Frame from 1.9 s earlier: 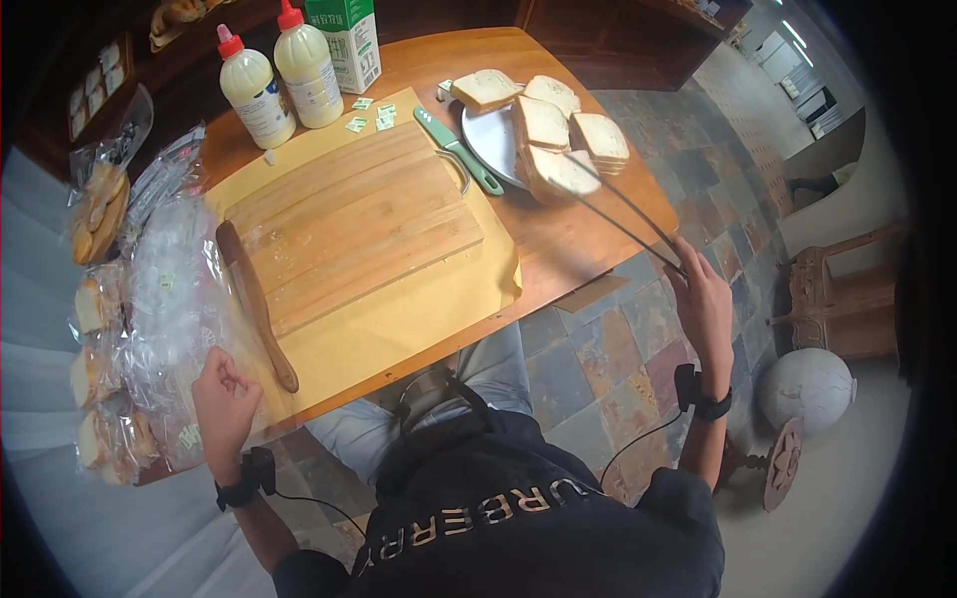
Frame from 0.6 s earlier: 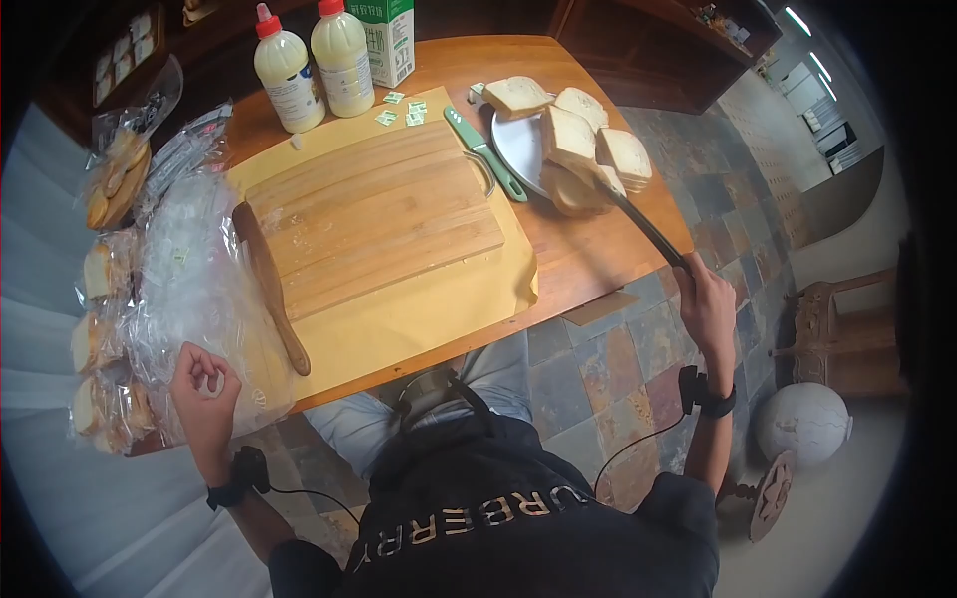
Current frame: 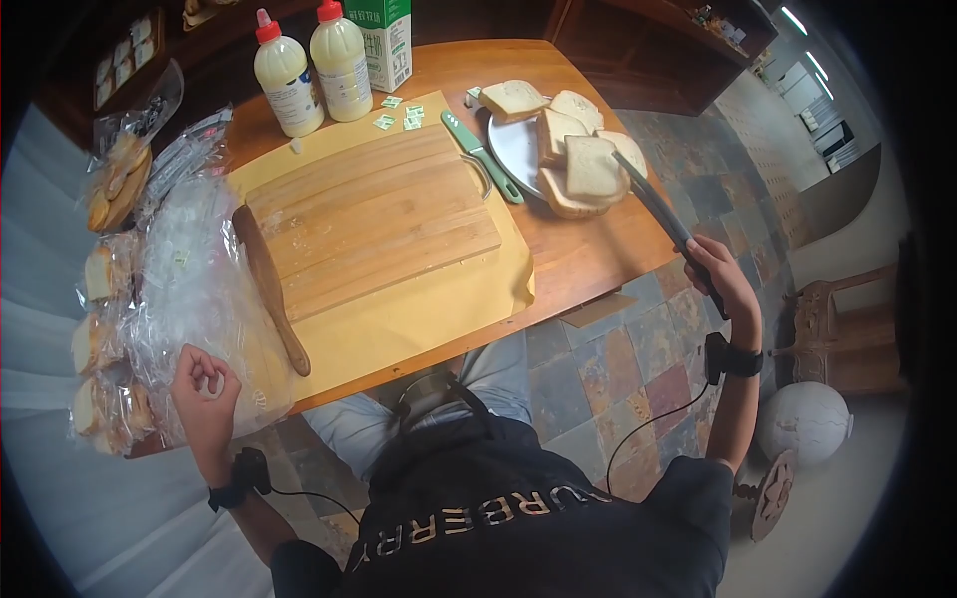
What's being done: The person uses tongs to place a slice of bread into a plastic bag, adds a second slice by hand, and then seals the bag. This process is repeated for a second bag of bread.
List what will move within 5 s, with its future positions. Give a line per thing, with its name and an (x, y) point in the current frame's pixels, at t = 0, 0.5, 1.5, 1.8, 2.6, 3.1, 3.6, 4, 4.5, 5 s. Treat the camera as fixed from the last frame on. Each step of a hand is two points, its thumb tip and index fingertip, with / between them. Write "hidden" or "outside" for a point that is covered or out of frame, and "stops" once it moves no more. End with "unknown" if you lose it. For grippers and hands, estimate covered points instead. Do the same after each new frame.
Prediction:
black tongs: (668, 224) (664, 205) (302, 341) (272, 364) (269, 385) (452, 256) (652, 236) (647, 237) (661, 199) (409, 289)
white bread slice: (594, 167) (584, 147) (231, 341) (202, 367) (195, 411) (196, 398) stops
white bread slice: (570, 196) (570, 196) (570, 196) (570, 196) (570, 196) (570, 196) (570, 196) (574, 190) (567, 144) (320, 298)
clear printed plastic bag: (217, 359) (222, 365) (203, 390) (201, 405) (199, 409) (225, 387) (237, 376) (235, 377) (230, 384) (218, 398)
left hand: (227, 373)/(209, 375) (229, 374)/(212, 374) (216, 387)/(195, 397) (232, 381)/(214, 392) (222, 384)/(208, 396) (235, 392)/(220, 403) (248, 389)/(230, 397) (245, 386)/(226, 394) (243, 391)/(227, 397) (243, 394)/(228, 403)
right hand: (689, 238)/(680, 253) (692, 238)/(688, 248) (337, 338)/(365, 350) (287, 359)/(315, 373) (284, 384)/(310, 372) (509, 279)/(507, 249) (682, 271)/(683, 242) (679, 267)/(678, 239) (694, 240)/(697, 224) (485, 305)/(491, 310)

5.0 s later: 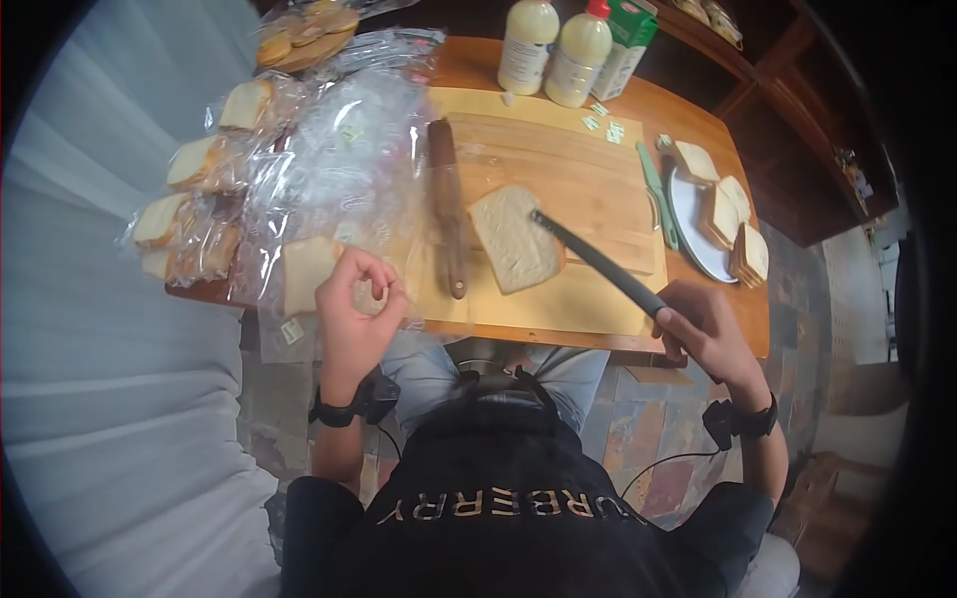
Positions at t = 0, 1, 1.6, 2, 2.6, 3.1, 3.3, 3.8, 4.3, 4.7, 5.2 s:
black tongs: (610, 271) (461, 325) (511, 318) (623, 250) (640, 228) (653, 234) (655, 236) (638, 250) stops
white bread slice: (516, 238) (382, 246) (395, 261) (395, 261) (395, 261) (395, 261) (395, 261) (395, 261) (395, 261) (397, 256) (382, 250)
left hand: (395, 284)/(379, 285) (402, 286)/(388, 287) (406, 285)/(394, 285) (377, 309)/(366, 300) (389, 313)/(389, 285) (343, 279)/(359, 277) (337, 253)/(350, 251) (381, 298)/(383, 263) (373, 323)/(381, 287) (377, 316)/(385, 280) (365, 307)/(369, 264)
right hand: (662, 313)/(658, 320) (496, 329)/(494, 341) (551, 338)/(550, 339) (651, 296)/(657, 290) (654, 259)/(667, 247) (663, 270)/(677, 255) (661, 272)/(678, 252) (496, 379)/(502, 360) (434, 332)/(423, 349) (421, 335)/(424, 316) (386, 366)/(402, 271)

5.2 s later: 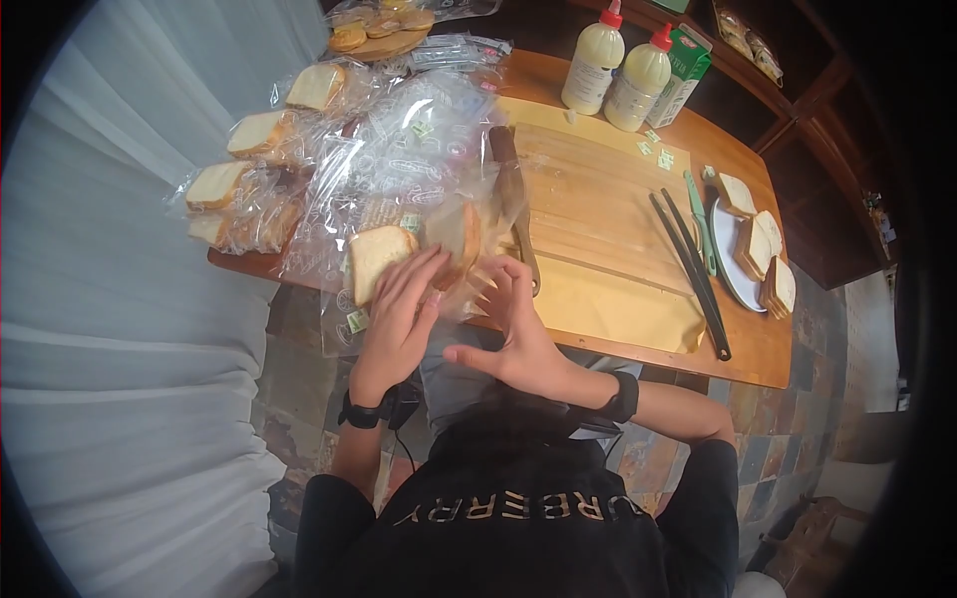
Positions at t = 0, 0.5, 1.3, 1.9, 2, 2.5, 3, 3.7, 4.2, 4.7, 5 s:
white bread slice: (378, 257) (373, 256) (375, 268) hidden hidden hidden (417, 233) (528, 245) (524, 258) (499, 254) (498, 258)
white bread slice: (455, 242) (428, 247) (384, 241) (372, 241) (371, 238) (350, 241) (427, 271) (528, 286) (523, 299) (500, 296) (499, 298)
clear printed plastic bag: (423, 254) (419, 250) (381, 254) (365, 258) (360, 256) (344, 245) (416, 242) (521, 255) (522, 270) (501, 267) (500, 271)
left hand: (434, 294)/(442, 253) (401, 282)/(400, 250) (319, 302)/(307, 288) (271, 331)/(316, 284) (271, 347)/(311, 280) (345, 323)/(327, 280) (375, 291)/(374, 254) (442, 268)/(445, 250) (425, 258)/(437, 263) (398, 261)/(412, 258) (392, 264)/(405, 258)
right hand: (450, 353)/(476, 263) (457, 314)/(435, 252) (424, 289)/(367, 264) (384, 299)/(355, 283) (373, 297)/(346, 273) (354, 321)/(318, 287) (490, 288)/(512, 191) (592, 250)/(590, 228) (600, 259)/(591, 263) (593, 246)/(581, 243) (598, 241)/(589, 246)

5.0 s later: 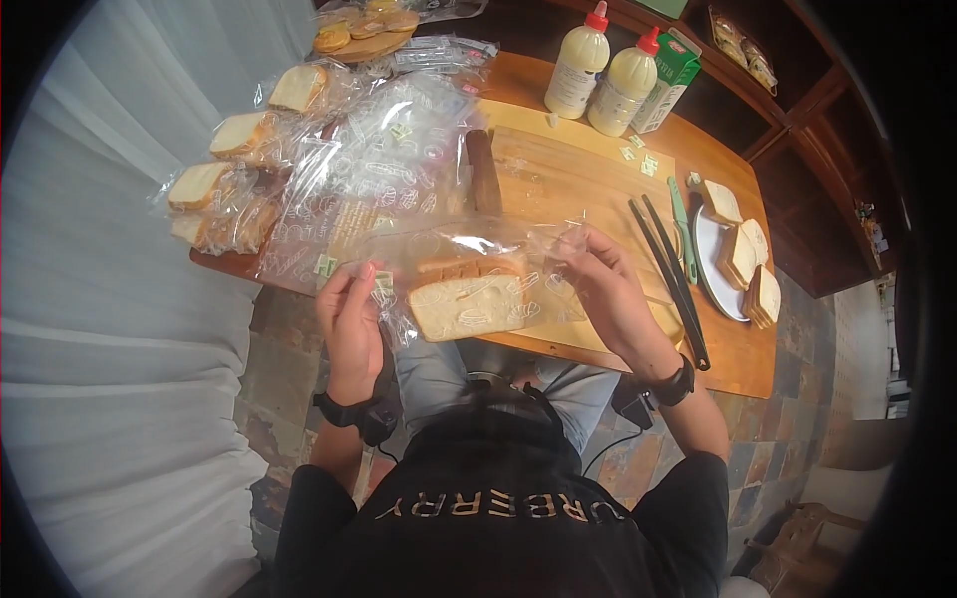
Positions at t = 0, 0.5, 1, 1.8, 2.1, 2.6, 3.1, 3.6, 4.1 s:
white bread slice: (464, 265) (442, 254) (404, 266) (403, 262) (399, 256) (403, 252) (407, 250) (368, 208) (285, 133)
white bread slice: (467, 303) (446, 281) (407, 281) (407, 284) (404, 280) (406, 277) (410, 275) (376, 239) (290, 168)
clear printed plastic bag: (468, 277) (446, 265) (407, 274) (405, 269) (400, 265) (406, 261) (406, 259) (372, 225) (291, 156)
left hand: (360, 269)/(373, 262) (343, 270)/(346, 252) (310, 294)/(319, 293) (323, 273)/(316, 283) (320, 266)/(305, 264) (347, 281)/(334, 267) (370, 287)/(340, 264) (338, 254)/(313, 239) (254, 178)/(233, 167)
right hand: (566, 249)/(557, 253) (540, 241)/(537, 239) (484, 262)/(478, 257) (479, 239)/(482, 253) (475, 234)/(480, 246) (476, 231)/(474, 242) (477, 228)/(475, 241) (446, 177)/(464, 171) (358, 118)/(378, 107)

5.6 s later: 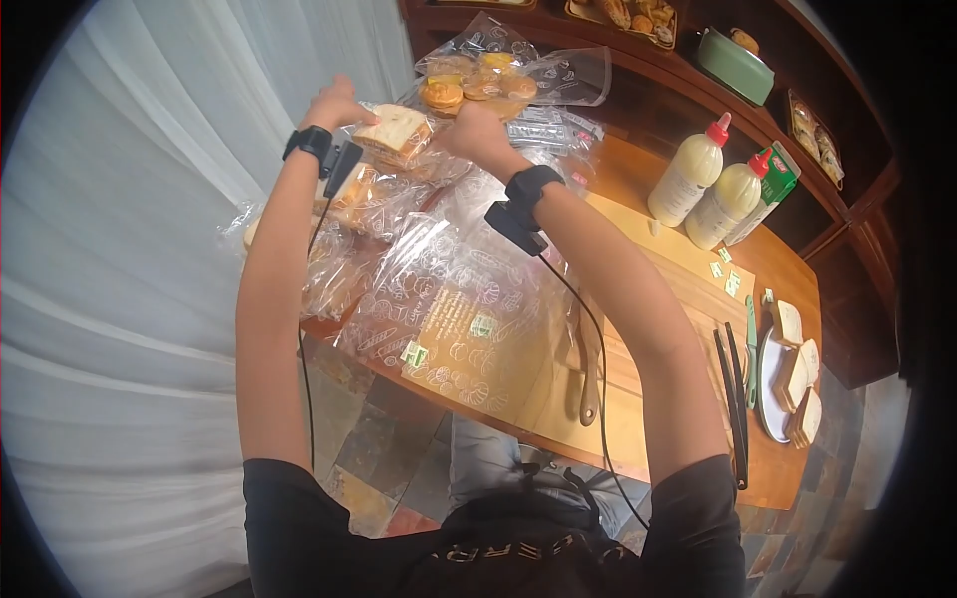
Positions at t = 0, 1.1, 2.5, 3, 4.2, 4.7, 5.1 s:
black tongs: (734, 401) (734, 401) (734, 401) (738, 407) (751, 404) (794, 428) (819, 428)
clear printed plastic bag: (453, 329) (453, 329) (453, 329) (448, 334) (453, 328) (460, 296) (447, 310)
left hand: (375, 119)/(352, 98) (401, 127)/(391, 121) (475, 404)/(469, 402) (465, 402)/(459, 399) (477, 392)/(468, 394) (408, 341)/(403, 348) (413, 353)/(414, 366)
right hand: (442, 139)/(457, 130) (738, 310)/(724, 305) (766, 457)/(754, 461) (731, 456)/(753, 441) (748, 437)/(760, 425) (782, 456)/(794, 448) (814, 440)/(828, 428)

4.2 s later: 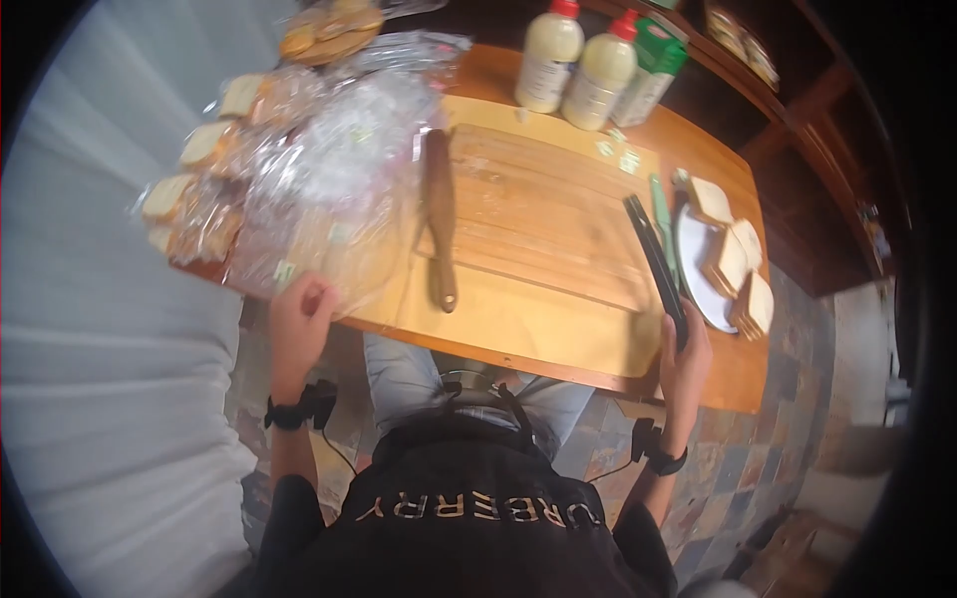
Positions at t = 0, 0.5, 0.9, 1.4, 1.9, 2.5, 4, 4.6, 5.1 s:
black tongs: (661, 277) (736, 306) (771, 307) (767, 345) (763, 352) (772, 331) (562, 328) (476, 322) (424, 309)
white bread slice: (728, 260) (728, 260) (728, 260) (728, 260) (728, 260) (739, 251) (478, 236) (404, 246) (339, 266)
clear printed plastic bag: (321, 244) (321, 210) (305, 223) (324, 244) (341, 238) (336, 238) (334, 263) (317, 286) (315, 294)
left hand: (334, 293)/(327, 297) (243, 246)/(243, 255) (240, 252)/(243, 264) (256, 260)/(259, 270) (282, 266)/(282, 277) (276, 274)/(278, 285) (380, 307)/(368, 318) (403, 324)/(388, 335) (389, 331)/(374, 340)
right hand: (670, 317)/(685, 304) (723, 342)/(739, 333) (763, 322)/(780, 308) (757, 362)/(772, 349) (755, 368)/(768, 355) (772, 354)/(771, 355) (637, 337)/(649, 316) (556, 316)/(545, 290) (478, 304)/(464, 280)

